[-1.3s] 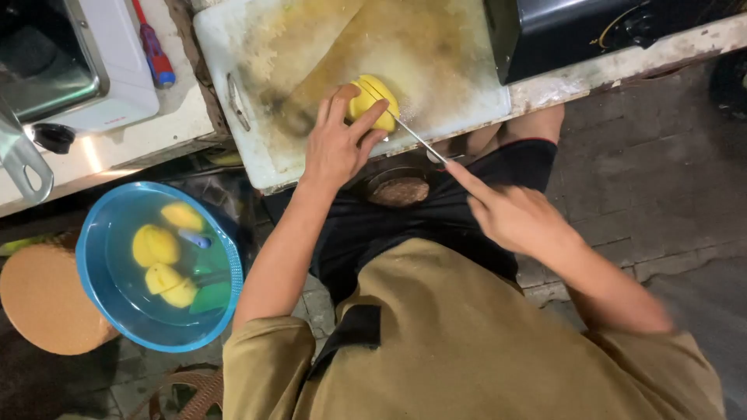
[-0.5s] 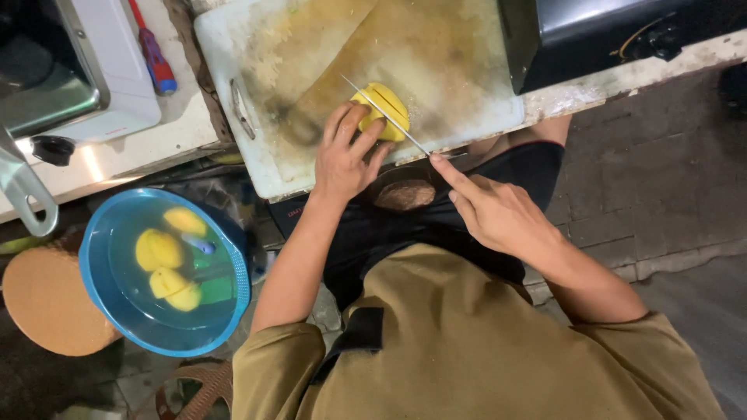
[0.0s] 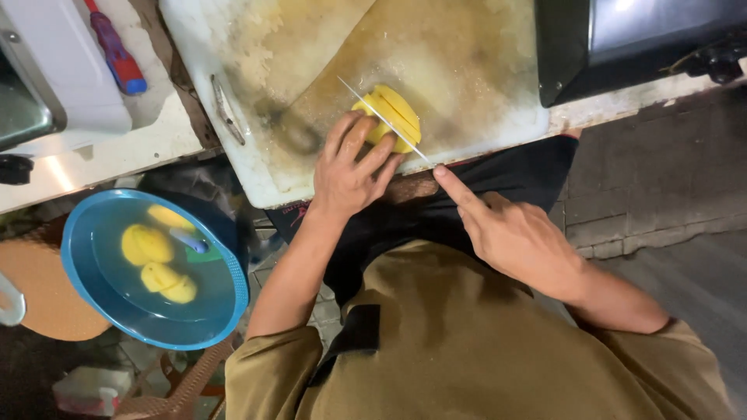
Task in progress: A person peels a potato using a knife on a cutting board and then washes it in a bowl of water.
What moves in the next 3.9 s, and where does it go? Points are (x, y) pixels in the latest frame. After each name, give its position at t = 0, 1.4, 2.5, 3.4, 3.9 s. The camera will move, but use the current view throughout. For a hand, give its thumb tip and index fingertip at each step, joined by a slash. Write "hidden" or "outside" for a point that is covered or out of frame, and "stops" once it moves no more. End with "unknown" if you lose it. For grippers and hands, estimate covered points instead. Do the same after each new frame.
large kitchen knife: (404, 138) (426, 164) (386, 139) (430, 183) (410, 164)
peeled yellow potato half: (389, 119) (389, 139) (392, 130) (389, 142) (387, 132)
left hand: (401, 151)/(395, 137) (399, 170)/(394, 151) (398, 162)/(396, 142) (393, 171)/(391, 157) (391, 162)/(389, 152)
right hand: (468, 210)/(438, 168) (481, 237)/(461, 195) (444, 200)/(412, 164) (484, 248)/(463, 209) (474, 232)/(444, 191)

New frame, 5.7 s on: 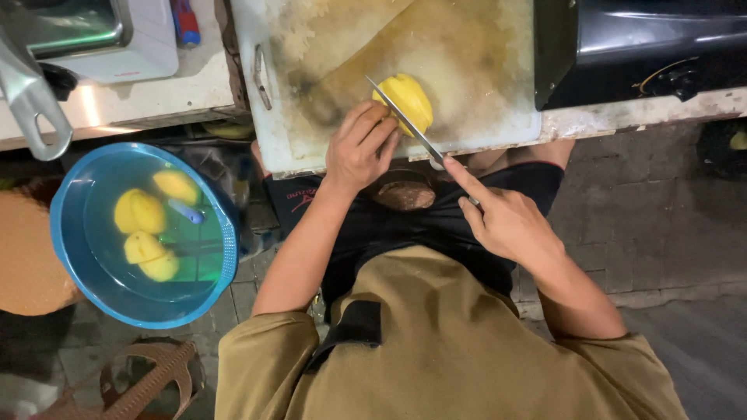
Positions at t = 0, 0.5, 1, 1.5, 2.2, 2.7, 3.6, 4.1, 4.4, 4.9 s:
large kitchen knife: (421, 138) (395, 105) (419, 135) (465, 167) (413, 132) (399, 110) (502, 156) (466, 141) (448, 123) (448, 58)
peeled yellow potato half: (403, 104) (404, 102) (404, 102) (404, 100) (404, 103) (402, 94) (418, 98) (331, 106) (181, 214) (193, 242)
left hand: (399, 128)/(399, 123) (401, 120)/(401, 115) (398, 123)/(403, 114) (396, 123)/(396, 119) (392, 120)/(394, 118) (393, 109)/(392, 107) (402, 108)/(438, 88) (315, 149)/(322, 111) (194, 245)/(148, 221) (195, 255)/(153, 247)
right hand: (467, 201)/(446, 160) (445, 166)/(417, 129) (464, 194)/(439, 153) (504, 236)/(490, 188) (464, 195)/(438, 157) (447, 172)/(420, 132) (512, 217)/(526, 166) (483, 206)/(498, 153) (462, 186)/(479, 132) (455, 114)/(463, 67)

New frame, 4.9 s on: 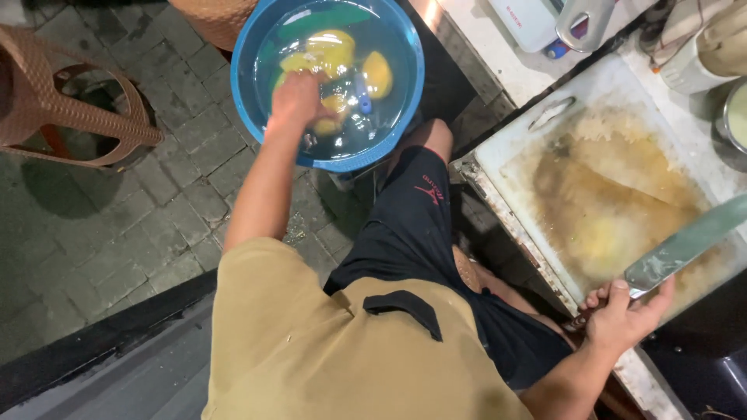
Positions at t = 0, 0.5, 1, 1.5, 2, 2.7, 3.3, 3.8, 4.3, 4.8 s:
large kitchen knife: (668, 255) (675, 252) (673, 252) (672, 256) (674, 254) (677, 260) (593, 302) (603, 321) (641, 304) (653, 298)
peeled yellow potato half: (333, 52) (339, 40) (339, 38) (320, 17) (302, 63) (324, 74) (314, 86) (297, 42) (548, 130) (629, 247)
left hand: (341, 119)/(325, 76) (356, 60)/(333, 32) (353, 61)/(332, 28) (334, 29)/(318, 21) (320, 66)/(303, 59) (355, 94)/(343, 54) (330, 87)/(321, 84) (308, 59)/(307, 30) (544, 172)/(554, 113) (621, 274)/(636, 232)
right hand: (620, 282)/(667, 270) (623, 275)/(656, 267) (622, 275)/(651, 266) (620, 281)/(650, 272) (617, 280)/(649, 274) (620, 273)/(643, 282) (611, 402)/(603, 380) (612, 368)/(627, 310) (595, 340)/(638, 336) (607, 341)/(646, 324)

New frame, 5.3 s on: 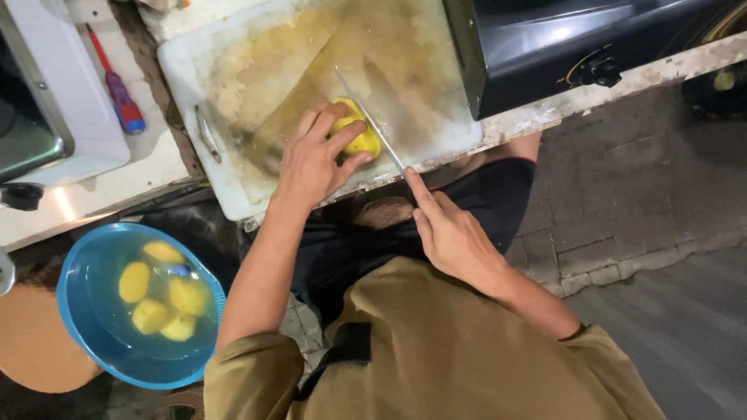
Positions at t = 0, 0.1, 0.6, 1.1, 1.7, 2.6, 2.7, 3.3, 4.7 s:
large kitchen knife: (383, 140) (381, 138) (375, 130) (358, 111) (355, 121) (373, 135) (357, 116) (382, 156) (350, 119)
peeled yellow potato half: (356, 129) (356, 129) (351, 122) (348, 121) (351, 133) (352, 115) (350, 116) (352, 132) (348, 121)
right hand: (420, 212)/(409, 171) (420, 212)/(407, 171) (419, 208)/(404, 167) (392, 177)/(379, 140) (402, 192)/(384, 154) (412, 194)/(393, 155) (397, 179)/(380, 142) (414, 212)/(397, 171) (388, 181)/(370, 144)

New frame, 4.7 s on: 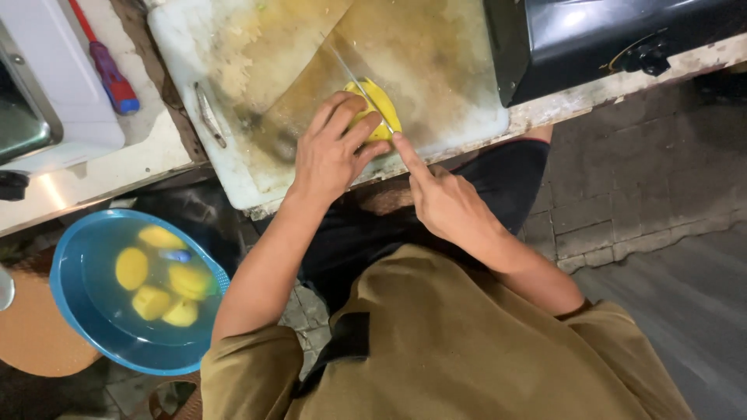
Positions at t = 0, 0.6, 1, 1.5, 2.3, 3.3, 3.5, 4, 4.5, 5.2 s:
large kitchen knife: (376, 110) (425, 181) (446, 190) (401, 159) (367, 113) (405, 168) (388, 157) (385, 140) (363, 113) (418, 210)
peeled yellow potato half: (372, 111) (375, 122) (375, 124) (373, 124) (372, 118) (370, 124) (369, 127) (369, 116) (370, 112) (368, 128)
left hand: (389, 141)/(377, 120) (392, 150)/(385, 125) (384, 147)/(377, 130) (383, 147)/(373, 132) (383, 144)/(381, 125) (381, 152)/(373, 138) (382, 152)/(374, 139) (381, 142)/(374, 131) (380, 143)/(372, 129) (379, 151)/(377, 134)
right hand: (415, 177)/(397, 137) (462, 246)/(445, 202) (480, 257)/(471, 211) (444, 231)/(429, 188) (413, 188)/(393, 148) (444, 240)/(433, 196) (434, 231)/(416, 188) (433, 220)/(413, 178) (408, 189)/(387, 147) (451, 265)/(433, 216)

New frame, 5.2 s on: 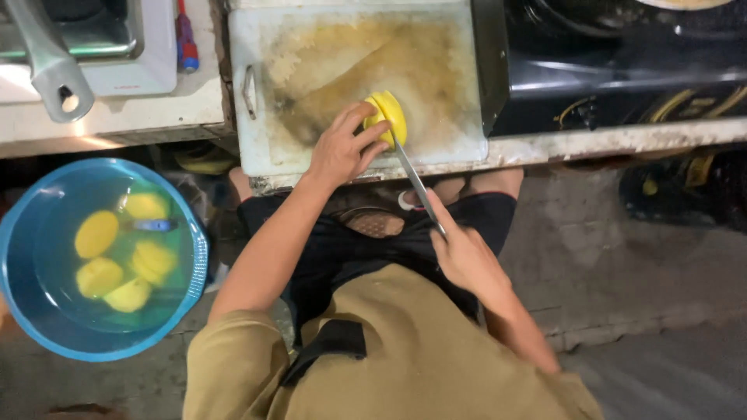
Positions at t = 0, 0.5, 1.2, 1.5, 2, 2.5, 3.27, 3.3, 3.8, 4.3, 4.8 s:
large kitchen knife: (417, 183) (403, 145) (384, 105) (382, 99) (415, 167) (408, 156) (384, 114) (382, 113) (383, 113) (439, 213) (400, 147)
peeled yellow potato half: (385, 120) (386, 118) (389, 104) (390, 107) (393, 115) (388, 114) (389, 103) (389, 102) (389, 113) stops
left hand: (388, 142)/(391, 126) (385, 137)/(384, 128) (388, 124)/(389, 120) (388, 129)/(392, 122) (388, 134)/(394, 123) (383, 130)/(382, 128) (385, 121)/(386, 121) (385, 121)/(386, 120) (383, 129)/(389, 121) stops
right hand: (436, 238)/(427, 192) (423, 209)/(418, 166) (410, 173)/(398, 135) (409, 173)/(398, 130) (446, 239)/(431, 194) (435, 222)/(427, 181) (414, 181)/(402, 143) (412, 177)/(399, 140) (412, 182)/(398, 141) (477, 271)/(458, 226) (425, 209)/(415, 168)

